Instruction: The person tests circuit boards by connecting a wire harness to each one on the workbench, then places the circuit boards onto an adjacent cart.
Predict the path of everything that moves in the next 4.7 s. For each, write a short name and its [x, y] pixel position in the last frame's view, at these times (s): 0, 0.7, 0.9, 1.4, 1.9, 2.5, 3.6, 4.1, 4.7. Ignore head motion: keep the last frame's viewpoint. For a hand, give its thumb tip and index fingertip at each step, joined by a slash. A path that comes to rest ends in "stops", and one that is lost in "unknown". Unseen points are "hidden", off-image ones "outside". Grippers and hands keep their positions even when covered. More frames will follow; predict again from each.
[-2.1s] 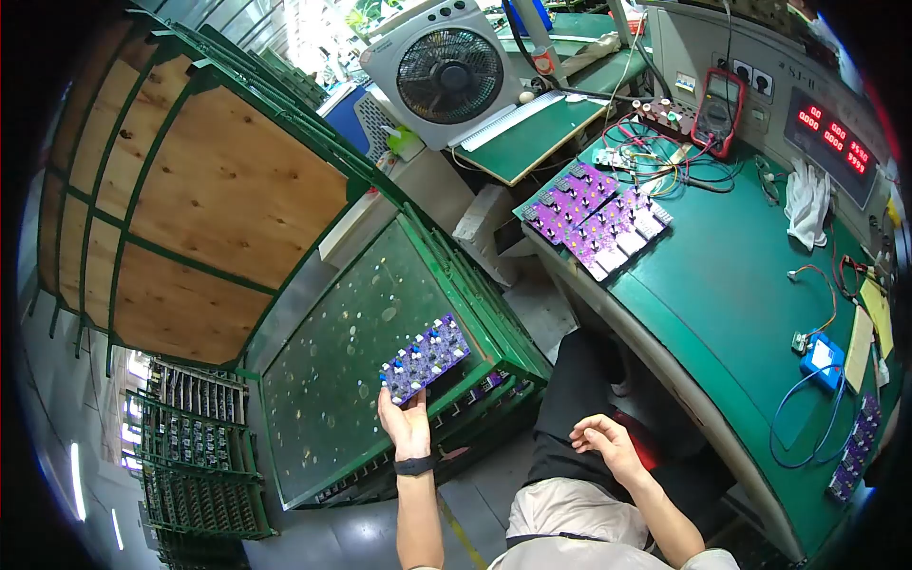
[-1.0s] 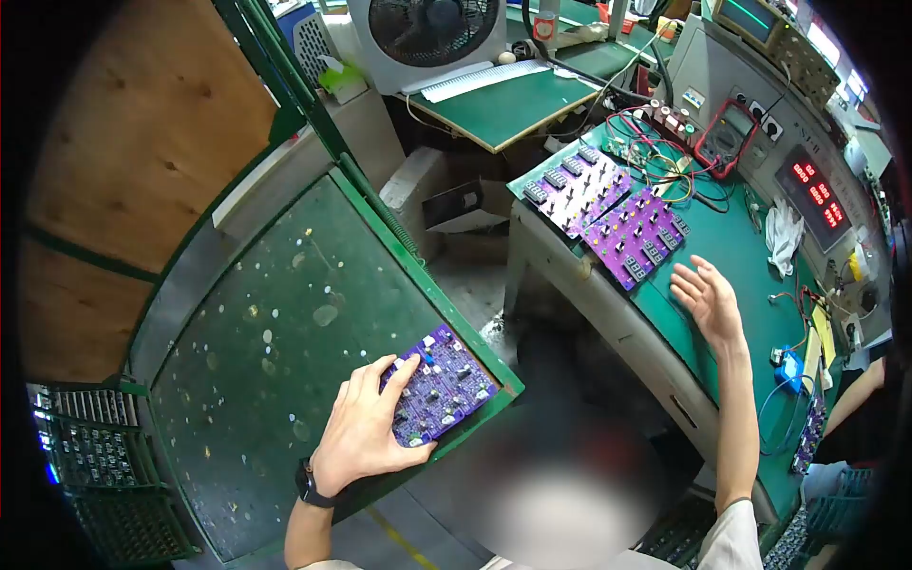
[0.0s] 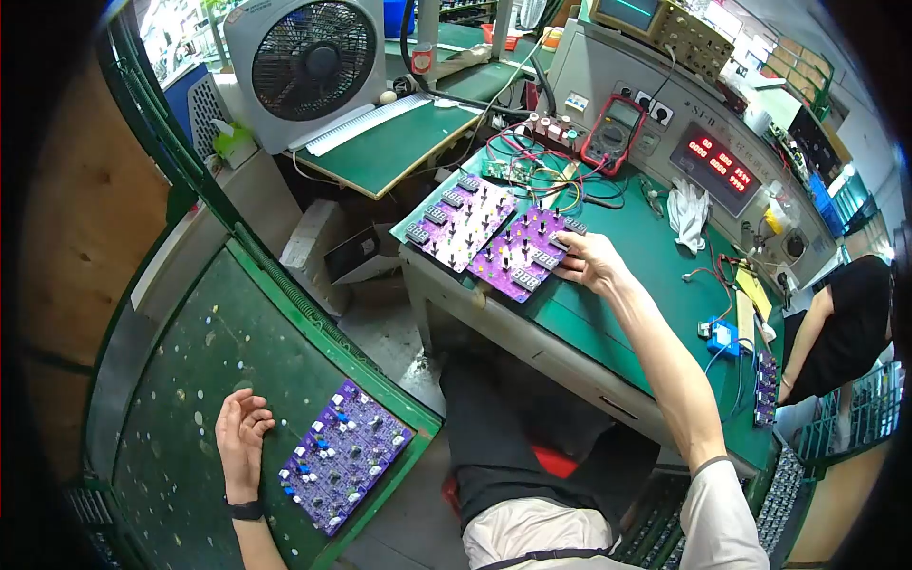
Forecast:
purple circuit board: [526, 252] [556, 258] [461, 331] [278, 346] [278, 396] [283, 387] [306, 400] [307, 400] [297, 409]
left hand: [234, 402]/[249, 390] [265, 404]/[260, 388] [306, 402]/[275, 342] [232, 408]/[249, 356] [195, 334]/[245, 329] [292, 462]/[231, 366] [298, 454]/[270, 371] [301, 454]/[270, 372] [212, 430]/[219, 421]
right hand: [557, 235]/[556, 235] [586, 234]/[564, 231] [489, 266]/[468, 233] [251, 455]/[228, 403] [265, 405]/[255, 376] [261, 411]/[261, 384] [575, 303]/[567, 303] [573, 305]/[566, 304] [504, 224]/[521, 222]

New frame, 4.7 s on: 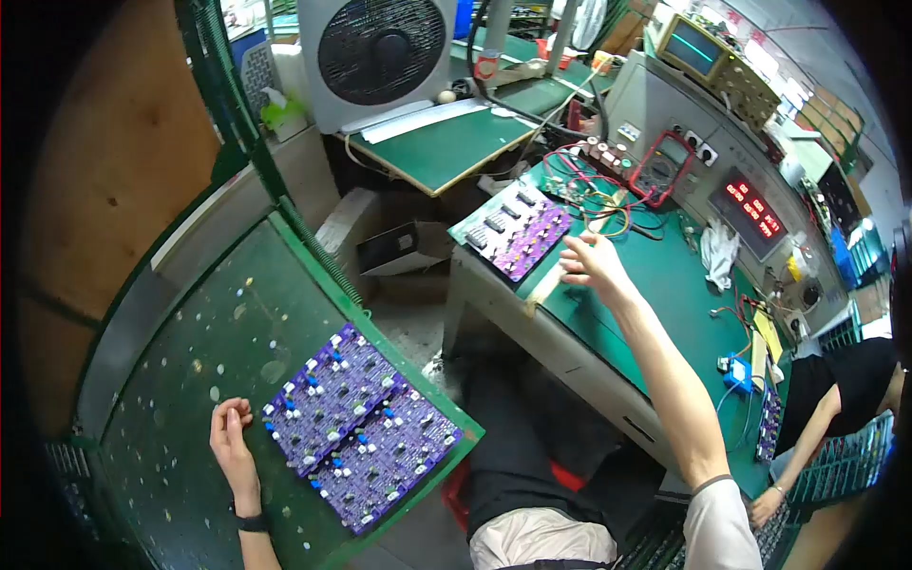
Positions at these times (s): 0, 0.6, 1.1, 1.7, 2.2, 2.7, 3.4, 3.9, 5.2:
purple circuit board: [519, 231] [516, 226] [525, 265] [548, 404] [405, 361] [398, 364] [335, 316] [284, 334] [285, 341]
right hand: [562, 241]/[574, 241] [532, 226]/[533, 225] unknown

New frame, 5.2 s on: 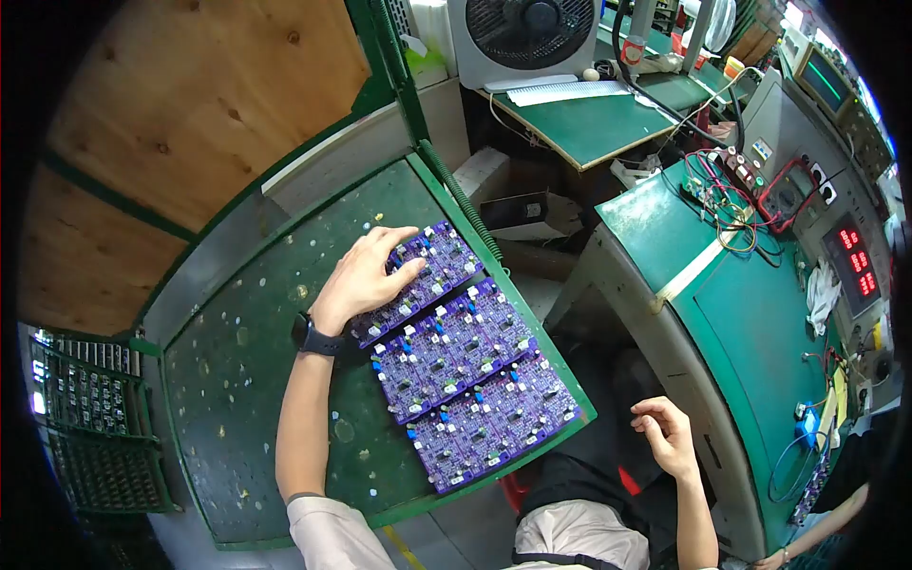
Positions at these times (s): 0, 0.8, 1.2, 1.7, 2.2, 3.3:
left hand: [420, 270]/[406, 232] [426, 318]/[433, 239] [431, 314]/[430, 241] [431, 305]/[432, 243] [435, 297]/[432, 242] [320, 349]/[319, 318]
right hand: [644, 420]/[637, 411] [632, 431]/[628, 421] [627, 437]/[623, 426] [623, 441]/[621, 430] [620, 443]/[618, 432] [626, 427]/[620, 419]

